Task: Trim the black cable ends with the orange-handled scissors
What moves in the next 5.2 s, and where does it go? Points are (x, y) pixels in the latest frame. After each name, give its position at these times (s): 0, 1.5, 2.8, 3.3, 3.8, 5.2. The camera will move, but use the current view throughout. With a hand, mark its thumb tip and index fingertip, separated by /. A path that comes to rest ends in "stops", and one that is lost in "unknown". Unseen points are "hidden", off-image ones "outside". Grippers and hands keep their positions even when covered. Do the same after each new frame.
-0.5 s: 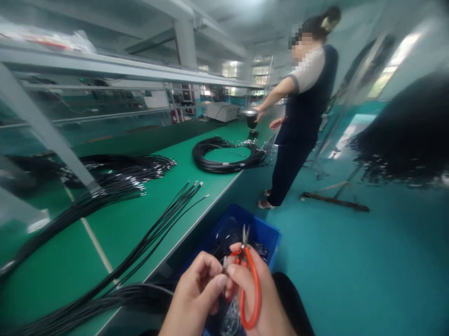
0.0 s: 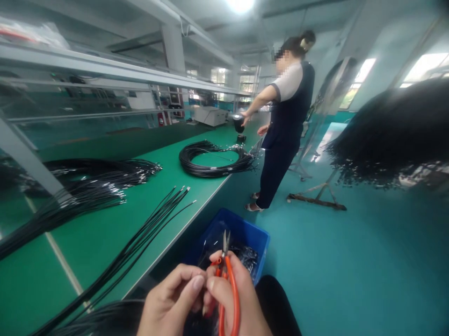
orange-handled scissors: (227, 275) (231, 281) (221, 294) (217, 302) (214, 316) (220, 304)
black cable: (205, 280) (202, 276) (201, 282) (196, 281) (191, 276) (199, 280)
right hand: (207, 274)/(215, 261) (215, 273)/(217, 260) (212, 279)/(211, 266) (212, 287)/(208, 277) (187, 332)/(192, 316) (197, 316)/(200, 310)

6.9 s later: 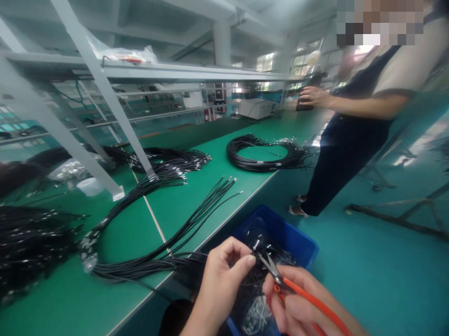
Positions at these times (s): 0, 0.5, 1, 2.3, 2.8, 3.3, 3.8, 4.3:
orange-handled scissors: (291, 287) (315, 261) (325, 256) (297, 268) (293, 268) (290, 262) (297, 269) (271, 275)
black cable: (224, 202) (213, 211) (257, 217) (269, 260) (265, 260) (260, 254) (258, 257) (261, 260)
left hand: (252, 254)/(248, 261) (207, 233)/(211, 232) (247, 222)/(249, 211) (278, 266)/(269, 264) (263, 255)/(261, 260) (247, 254)/(256, 254) (259, 263)/(255, 271) (261, 264)/(260, 272)
right hand: (279, 294)/(264, 287) (295, 260)/(293, 245) (305, 241)/(305, 233) (274, 257)/(276, 247) (271, 258)/(273, 248) (269, 251)/(272, 243) (271, 252)/(280, 241) (264, 261)/(263, 252)

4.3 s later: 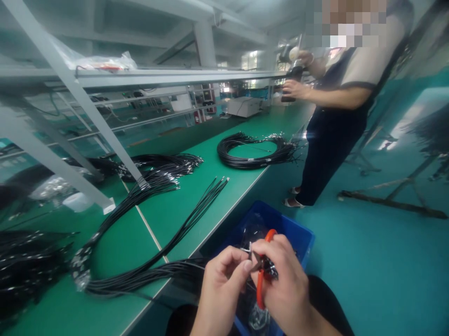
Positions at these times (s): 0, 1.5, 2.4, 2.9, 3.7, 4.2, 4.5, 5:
orange-handled scissors: (262, 271) (270, 281) (288, 259) (300, 244) (310, 251) (315, 257) (307, 258) (292, 262)
black cable: (250, 257) (246, 251) (263, 256) hidden hidden hidden hidden hidden
black cable: hidden hidden hidden (202, 209) (292, 238) (285, 260) (276, 263) (265, 262)
left hand: (253, 261)/(253, 268) (247, 252)/(250, 255) (257, 260)/(261, 268) (203, 224)/(206, 222) (293, 241)/(302, 246) (295, 270)/(283, 272) (282, 272)/(271, 277) (266, 256)/(267, 265)
right hand: (257, 258)/(253, 249) (253, 280)/(258, 281) (266, 246)/(275, 239) (278, 245)/(289, 234) (288, 237)/(295, 231) (289, 245)/(301, 234) (282, 251)/(290, 239) (271, 257)/(278, 252)

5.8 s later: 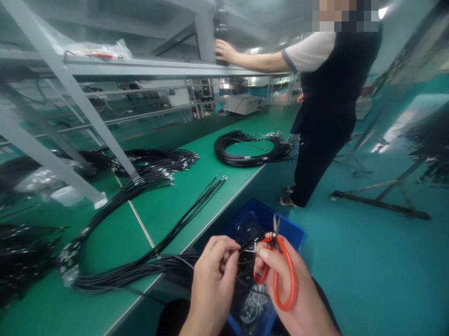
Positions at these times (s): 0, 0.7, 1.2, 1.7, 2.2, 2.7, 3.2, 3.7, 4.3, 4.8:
orange-handled scissors: (281, 254) (275, 256) (260, 268) (266, 286) (261, 278) (269, 274) (265, 276) (282, 261) (279, 268) (273, 274)
black cable: (246, 246) (249, 255) (249, 257) (235, 244) (243, 248) (240, 245) (243, 249) (253, 253) (247, 251) (242, 253)
left hand: (240, 254)/(247, 254) (251, 262)/(246, 271) (257, 265)/(255, 269) (238, 248)/(238, 247) (243, 251)/(248, 255) (241, 249)/(245, 251) (242, 252)/(247, 259) (248, 255)/(250, 263) (245, 255)/(242, 264) (248, 257)/(241, 264)
right hand: (260, 245)/(264, 245) (256, 245)/(267, 234) (255, 260)/(254, 247) (247, 294)/(255, 287) (246, 281)/(250, 274) (249, 278)/(256, 275) (247, 280)/(253, 275) (260, 257)/(271, 245) (260, 271)/(263, 254) (259, 280)/(252, 275)

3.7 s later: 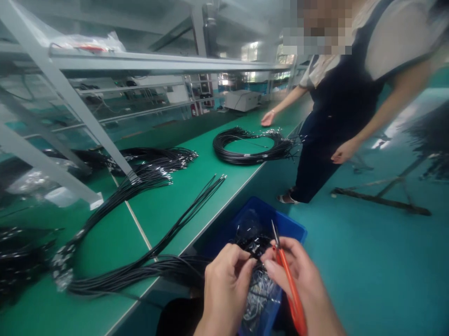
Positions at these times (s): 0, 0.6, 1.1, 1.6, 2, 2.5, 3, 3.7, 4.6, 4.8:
orange-handled scissors: (284, 266) (281, 273) (275, 280) (270, 287) (275, 266) (271, 294) (269, 287) (295, 255) (299, 249) (311, 251)
black cable: (254, 257) (247, 254) (242, 257) (240, 256) (240, 262) (235, 269) (236, 270) (229, 250) hidden hidden
black cable: hidden hidden hidden hidden hidden hidden hidden hidden (286, 219) (284, 244)
left hand: (248, 259)/(250, 267) (245, 259)/(242, 268) (248, 261)/(240, 269) (244, 258)/(238, 267) (242, 266)/(244, 277) (236, 272)/(238, 278) (240, 273)/(241, 281) (227, 246)/(231, 245) (280, 224)/(287, 227) (285, 253)/(290, 254)
right hand: (261, 262)/(272, 248) (261, 277)/(264, 258) (260, 286)/(252, 281) (255, 298)/(257, 288) (253, 273)/(260, 252) (261, 311)/(254, 301) (263, 312)/(250, 298) (276, 255)/(276, 244) (278, 240)/(281, 233) (290, 241)/(295, 231)

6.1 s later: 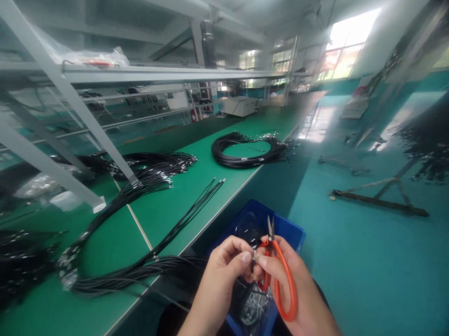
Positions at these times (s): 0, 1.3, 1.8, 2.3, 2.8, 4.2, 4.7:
orange-handled scissors: (276, 259) (269, 247) (271, 261) (259, 268) (258, 281) (259, 276) (274, 256)
black cable: (253, 259) (250, 259) (247, 255) (245, 256) (232, 245) (238, 248) (249, 252)
left hand: (253, 252)/(254, 256) (255, 268)/(247, 275) (251, 264)/(244, 272) (247, 261)/(245, 271) (237, 248)/(238, 250) (239, 252)/(243, 258) (246, 254)/(250, 261)
right hand: (259, 251)/(264, 241) (249, 238)/(260, 228) (256, 252)/(264, 238) (254, 255)/(255, 245) (238, 294)/(245, 284) (238, 279)/(244, 277) (256, 248)/(265, 238)

